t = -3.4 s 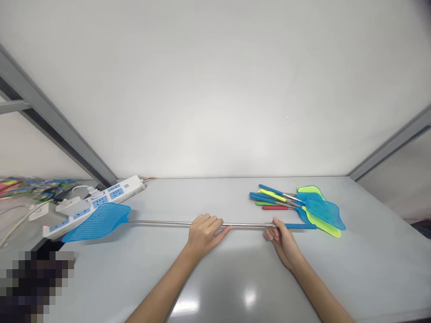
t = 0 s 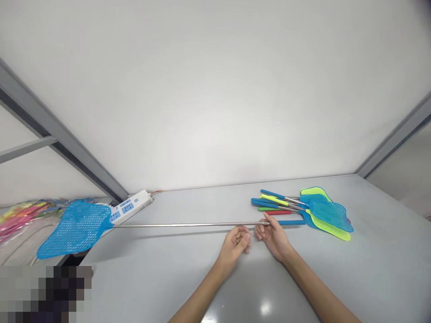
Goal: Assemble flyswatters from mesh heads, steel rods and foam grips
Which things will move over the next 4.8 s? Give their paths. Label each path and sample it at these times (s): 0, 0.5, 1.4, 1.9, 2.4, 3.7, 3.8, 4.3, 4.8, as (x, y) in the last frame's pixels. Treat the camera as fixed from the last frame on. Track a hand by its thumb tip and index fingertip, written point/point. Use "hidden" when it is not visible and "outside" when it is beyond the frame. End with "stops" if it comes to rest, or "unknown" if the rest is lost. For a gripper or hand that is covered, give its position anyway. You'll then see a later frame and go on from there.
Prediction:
blue telescopic flyswatter: (192, 225) (183, 216) (164, 210) (166, 206) (168, 204) (172, 199) (172, 199) stops
left hand: (249, 234)/(252, 235) (251, 217)/(253, 237) (212, 185)/(209, 184) (211, 181)/(211, 180) (210, 180)/(211, 178) (205, 181)/(205, 175) stops
right hand: (266, 214)/(265, 230) (257, 215)/(260, 238) (252, 170)/(251, 186) (258, 168)/(257, 185) (262, 167)/(262, 183) (276, 162)/(275, 180) (277, 163)/(276, 180) (285, 160)/(284, 177) (291, 159)/(290, 176)

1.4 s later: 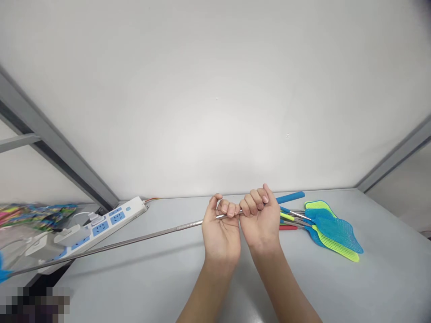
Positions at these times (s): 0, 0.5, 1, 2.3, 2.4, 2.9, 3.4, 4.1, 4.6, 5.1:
blue telescopic flyswatter: (168, 231) (171, 225) (173, 224) (179, 218) (179, 218) (181, 218) (183, 218) (185, 217) stops
left hand: (222, 201)/(220, 200) (222, 196)/(223, 196) (221, 195)/(224, 194) (216, 196)/(217, 191) (217, 195)/(217, 189) (215, 195)/(216, 189) (216, 196)/(215, 189) (212, 195)/(213, 188) stops
right hand: (267, 186)/(266, 204) (273, 183)/(273, 203) (278, 183)/(278, 202) (293, 179)/(293, 199) (294, 179)/(294, 199) (303, 177)/(303, 196) (310, 176)/(310, 196) (315, 177)/(316, 197) (317, 178)/(318, 197) (322, 177)/(322, 197)

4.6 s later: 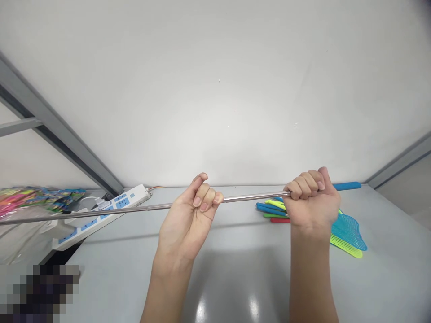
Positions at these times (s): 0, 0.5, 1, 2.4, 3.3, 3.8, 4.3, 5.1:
blue telescopic flyswatter: (175, 205) (177, 205) (180, 206) (203, 198) (226, 196) (233, 194) (245, 198) (263, 188)
left hand: (202, 184)/(203, 177) (202, 184)/(203, 177) (200, 185)/(200, 179) (148, 186)/(144, 184) (177, 186)/(173, 185) (166, 184)/(161, 184) (158, 185)/(153, 186) (198, 183)/(208, 205)
right hand: (323, 170)/(322, 191) (329, 169)/(326, 191) (332, 170)/(329, 191) (366, 190)/(378, 204) (331, 184)/(338, 190) (351, 184)/(358, 196) (360, 184)/(366, 189) (274, 170)/(268, 189)

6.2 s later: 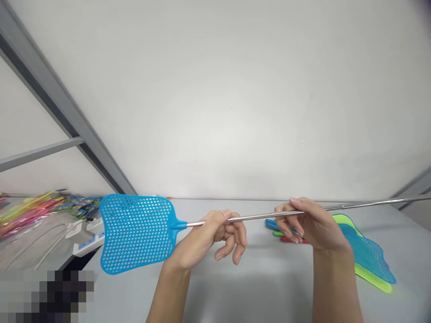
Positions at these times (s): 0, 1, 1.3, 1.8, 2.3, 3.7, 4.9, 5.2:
left hand: (234, 210)/(249, 247) (238, 210)/(261, 230) (234, 206)/(251, 227) (198, 197)/(234, 207) (188, 200)/(214, 204) (183, 221)/(214, 229) (192, 216)/(219, 226) (199, 212)/(224, 221)
right hand: (292, 200)/(305, 236) (267, 200)/(260, 231) (270, 205)/(263, 232) (280, 198)/(276, 231) (271, 200)/(266, 231) (262, 207)/(253, 239) (258, 207)/(246, 240) (253, 207)/(238, 236)

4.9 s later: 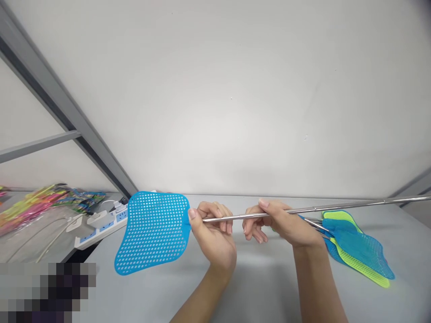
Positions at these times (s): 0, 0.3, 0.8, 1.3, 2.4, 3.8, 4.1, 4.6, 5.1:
blue telescopic flyswatter: (290, 212) (290, 213) (294, 214) (295, 212) (300, 217) (258, 209) (259, 210) (264, 216) (285, 217)
left hand: (193, 210)/(220, 220) (200, 206)/(225, 216) (214, 198)/(240, 201) (219, 199)/(244, 198) (209, 191)/(231, 190) (186, 193)/(194, 203) (189, 203)/(195, 220) (199, 207)/(203, 223) (215, 205)/(218, 219)
right hand: (260, 201)/(248, 234) (254, 202)/(239, 230) (252, 200)/(243, 230) (246, 198)/(224, 204) (241, 197)/(232, 223) (280, 194)/(282, 208) (281, 194)/(282, 209) (279, 199)/(277, 216) (272, 200)/(273, 213)

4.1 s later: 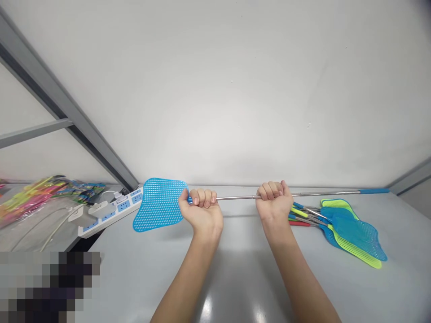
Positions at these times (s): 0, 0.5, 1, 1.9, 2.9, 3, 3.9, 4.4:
blue telescopic flyswatter: (259, 196) (265, 202) (285, 202) (273, 219) (281, 231) (284, 230) (282, 223) (295, 231)
left hand: (188, 190)/(195, 207) (199, 194)/(203, 210) (215, 193)/(218, 206) (226, 212)/(228, 232) (231, 220)/(230, 239) (231, 220)/(231, 240) (232, 217)/(243, 234) (209, 215)/(219, 221)
right hand: (281, 181)/(281, 196) (279, 186)/(276, 202) (272, 187)/(273, 200) (261, 205)/(258, 216) (252, 217)/(254, 238) (251, 217)/(253, 239) (254, 214)/(254, 234) (256, 213)/(254, 232)

